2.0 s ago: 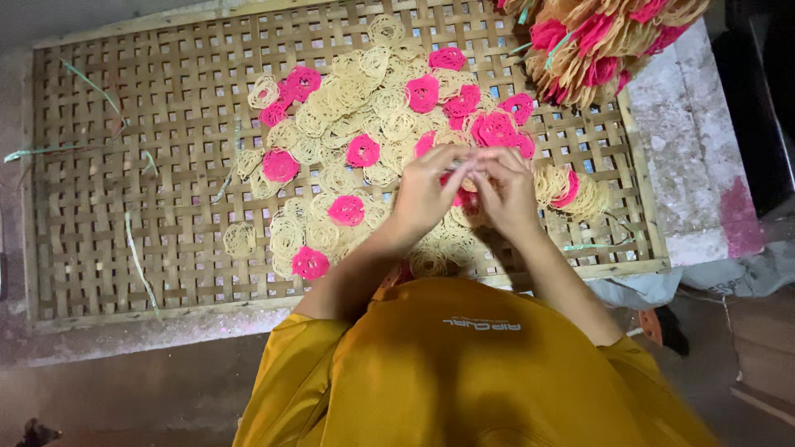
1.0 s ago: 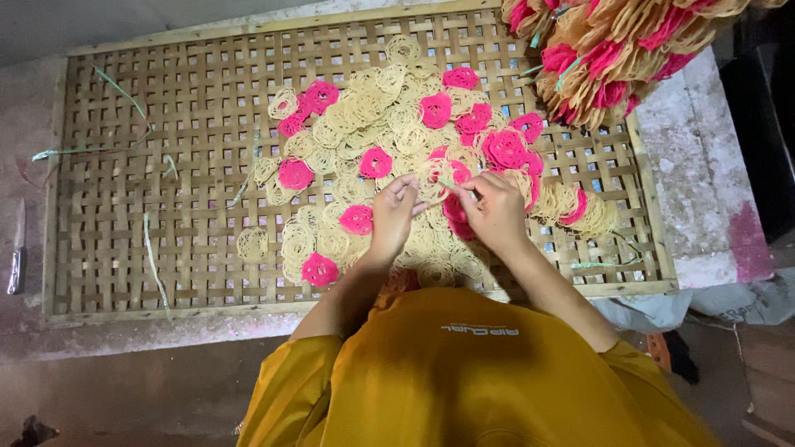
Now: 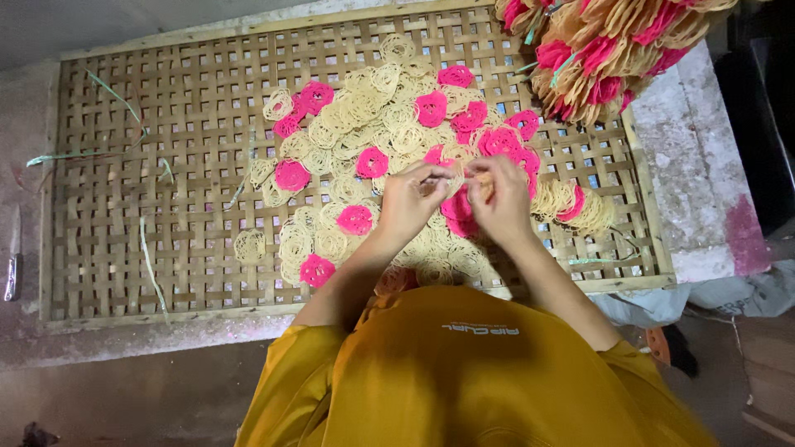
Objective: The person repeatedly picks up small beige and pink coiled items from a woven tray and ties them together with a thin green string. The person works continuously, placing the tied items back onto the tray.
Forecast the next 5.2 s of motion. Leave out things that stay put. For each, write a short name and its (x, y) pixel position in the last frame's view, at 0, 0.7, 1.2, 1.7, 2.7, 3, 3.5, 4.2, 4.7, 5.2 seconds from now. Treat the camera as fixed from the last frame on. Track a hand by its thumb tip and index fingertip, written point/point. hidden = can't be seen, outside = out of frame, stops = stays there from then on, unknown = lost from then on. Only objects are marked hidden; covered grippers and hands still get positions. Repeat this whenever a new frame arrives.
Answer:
beige coil: hidden hidden (423, 170) (438, 170) (440, 170) (443, 169) (450, 170) (450, 168) (451, 173) (453, 181)
left hand: (444, 182)/(451, 172) (412, 183)/(434, 172) (416, 167)/(423, 164) (428, 173)/(429, 164) (432, 180)/(436, 168) (433, 181)/(435, 167) (433, 186)/(443, 167) (437, 184)/(439, 162) (443, 179)/(449, 165) (447, 186)/(454, 168)
right hand: (474, 175)/(472, 166) (481, 177)/(478, 172) (455, 187)/(455, 185) (452, 184)/(452, 184) (449, 182)/(449, 181) (449, 181)/(450, 181) (450, 181)/(452, 180) (454, 183)/(452, 176) stops

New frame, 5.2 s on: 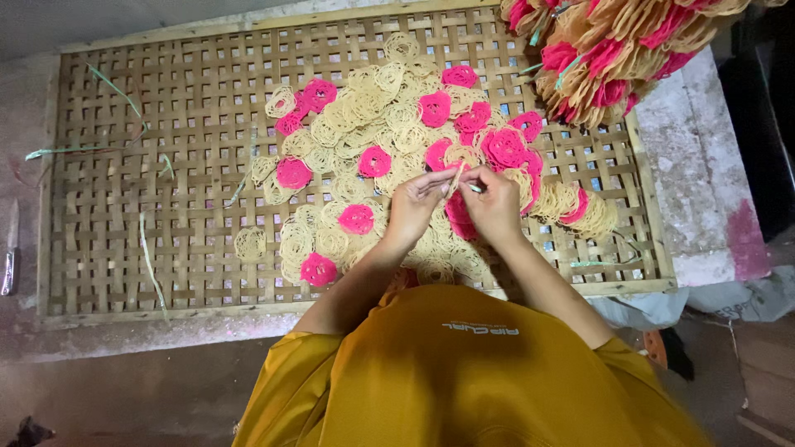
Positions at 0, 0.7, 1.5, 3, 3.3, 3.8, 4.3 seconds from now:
beige coil: hidden hidden hidden (434, 209) (429, 195) (441, 186) (465, 189)
left hand: (449, 186)/(455, 169) (458, 188)/(458, 172) (454, 190)/(450, 184) (445, 220)/(436, 195) (419, 200)/(423, 195) (431, 187)/(445, 174) (451, 178)/(463, 169)
right hand: (459, 181)/(460, 178) (471, 187)/(468, 186) (469, 180)/(468, 189) (469, 178)/(469, 177) (467, 184)/(466, 185) (451, 186)/(458, 184) (489, 167)/(485, 163)

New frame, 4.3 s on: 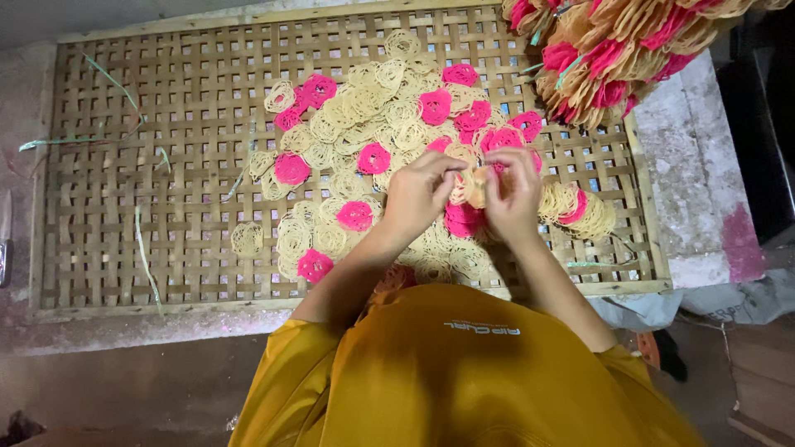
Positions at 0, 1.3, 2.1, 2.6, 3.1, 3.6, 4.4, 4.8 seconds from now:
beige coil: hidden (423, 176) (444, 178) (466, 187) hidden hidden hidden hidden
beige coil: hidden hidden hidden hidden hidden (428, 168) (447, 167) (448, 168)
left hand: (450, 176)/(461, 167) (410, 169)/(409, 166) (430, 184)/(438, 175) (451, 176)/(460, 168) (430, 187)/(418, 189) (424, 169)/(436, 163) (432, 183)/(448, 163) (435, 187)/(443, 170)
right hand: (488, 166)/(484, 162) (445, 186)/(449, 186) (448, 184)/(453, 181) (470, 180)/(468, 164) (466, 181)/(466, 179) (453, 183)/(456, 182) stops

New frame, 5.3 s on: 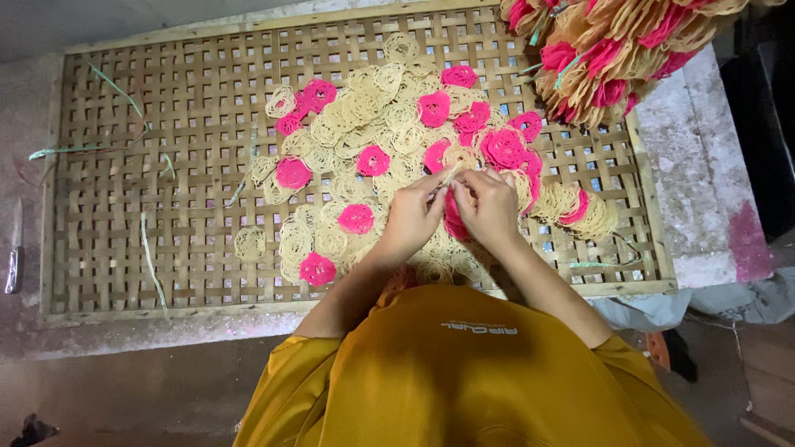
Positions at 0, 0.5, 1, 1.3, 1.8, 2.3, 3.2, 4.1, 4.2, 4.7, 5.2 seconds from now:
beige coil: (451, 175) (453, 179) (465, 190) hidden hidden hidden hidden hidden hidden hidden hidden
beige coil: hidden hidden hidden hidden (428, 180) (446, 180) hidden hidden hidden hidden hidden
pink coil: (437, 155) (437, 155) (437, 155) (437, 155) (437, 155) (437, 155) (435, 153) (449, 163) (459, 172) (473, 178) (470, 182)
left hand: (447, 185)/(455, 159) (446, 183)/(445, 177) (459, 175)/(460, 168) (432, 215)/(423, 184) (420, 173)/(414, 174) (430, 177)/(437, 180) (447, 164)/(436, 155) (443, 172)/(442, 159) (447, 179)/(457, 165) (464, 171)/(473, 164) (442, 172)/(453, 152)
right hand: (455, 184)/(458, 181) (461, 183)/(460, 180) (466, 181)/(465, 173) (470, 182)/(470, 176) (448, 189)/(452, 186) (449, 186)/(457, 187) (491, 169)/(486, 165) (461, 175)/(467, 177) (465, 175)/(470, 176) (491, 169)/(492, 155) (484, 175)/(483, 175)

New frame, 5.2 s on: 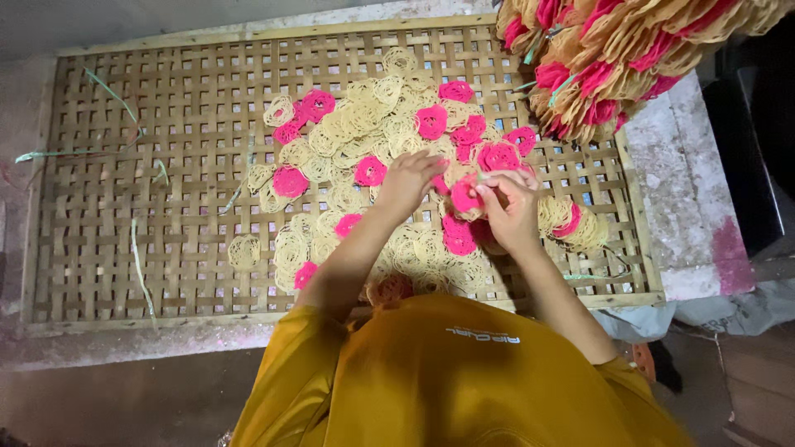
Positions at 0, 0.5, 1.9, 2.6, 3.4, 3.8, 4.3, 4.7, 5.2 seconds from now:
green string threaded with beige and pink coils: (545, 215) (540, 215) (531, 215) (526, 215) (538, 215) stops
pink coil: (440, 179) (434, 168) hidden (455, 204) hidden hidden hidden hidden hidden
beige coil: hidden hidden hidden hidden hidden (410, 176) (426, 182) (449, 198) (451, 198)
left hand: (436, 183)/(448, 164) (428, 168)/(433, 153) (437, 213)/(440, 201) (404, 206)/(424, 194) (397, 153)/(399, 139) (405, 177)/(417, 166) (424, 195)/(433, 177) (442, 197)/(460, 175) (434, 241)/(425, 223)
right hand: (478, 187)/(478, 187) (458, 183)/(462, 187) (410, 209)/(408, 204) (389, 224)/(384, 220) (457, 193)/(454, 188) (447, 190)/(448, 188) (443, 191)/(448, 190) (463, 188)/(465, 168) (465, 186)/(461, 180)

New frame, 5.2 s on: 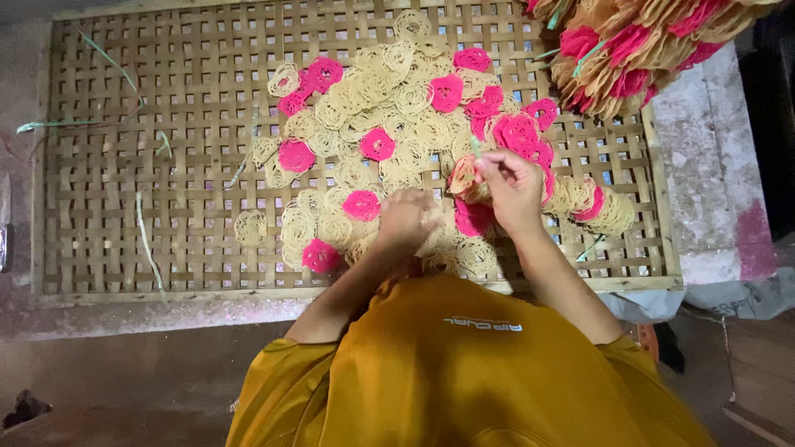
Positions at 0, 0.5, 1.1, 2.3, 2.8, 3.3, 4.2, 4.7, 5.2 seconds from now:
beige coil: hidden hidden hidden hidden hidden (415, 168) (451, 178) (453, 185) hidden
left hand: (443, 220)/(434, 201) (410, 168)/(411, 151) (417, 172)/(417, 154) (420, 169)/(422, 154) (417, 222)/(413, 201) (403, 167)/(406, 148) (438, 175)/(451, 158) (402, 233)/(409, 215) (395, 169)/(399, 150)
right hand: (477, 163)/(473, 156) (447, 178)/(452, 180) (447, 173)/(450, 173) (441, 176)/(447, 178) (458, 170)/(459, 168) (434, 183)/(438, 185) (478, 164)/(477, 145) (464, 175)/(460, 173) (441, 182)/(441, 183)

